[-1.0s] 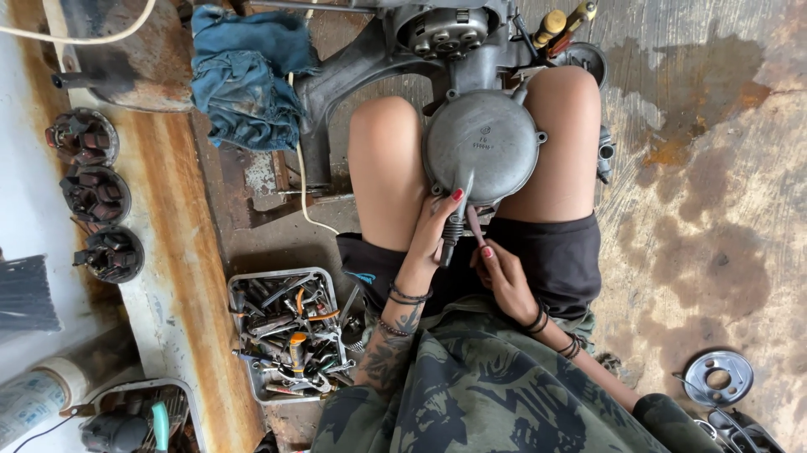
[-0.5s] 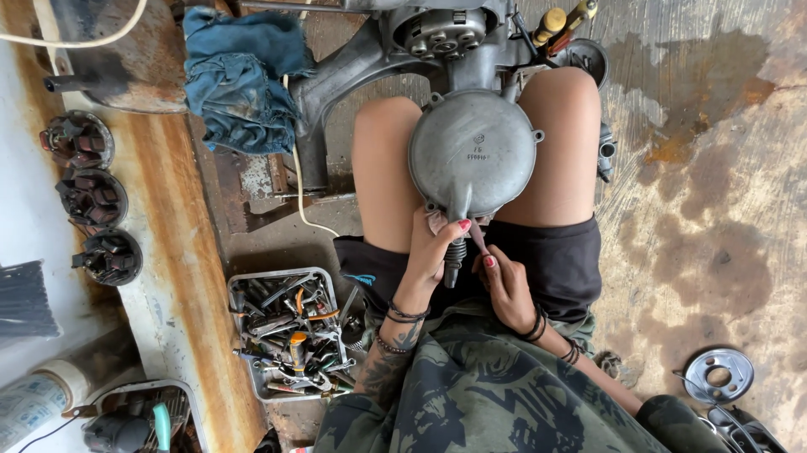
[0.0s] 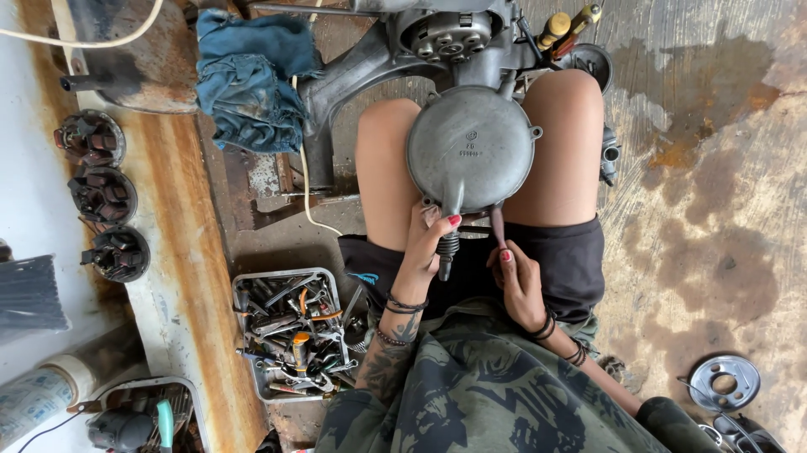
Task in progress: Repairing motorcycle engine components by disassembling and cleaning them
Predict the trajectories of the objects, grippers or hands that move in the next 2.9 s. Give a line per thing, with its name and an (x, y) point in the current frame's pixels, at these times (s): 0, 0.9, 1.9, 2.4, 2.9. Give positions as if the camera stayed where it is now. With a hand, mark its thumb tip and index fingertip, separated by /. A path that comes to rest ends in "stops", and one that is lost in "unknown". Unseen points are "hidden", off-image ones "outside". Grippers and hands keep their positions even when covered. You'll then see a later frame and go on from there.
round grey metal clutch cover: (470, 148) (470, 154) (480, 166) (480, 174) (485, 175)
pink toothbrush: (499, 235) (544, 184) (582, 168) (582, 171) (609, 129)
left hand: (457, 216)/(454, 203) (456, 231)/(444, 203) (462, 236)/(451, 185) (474, 238)/(463, 193) (473, 239)/(466, 194)
right hand: (509, 248)/(488, 266) (545, 207)/(520, 229) (596, 170)/(597, 169) (596, 178)/(600, 178) (623, 139)/(622, 137)

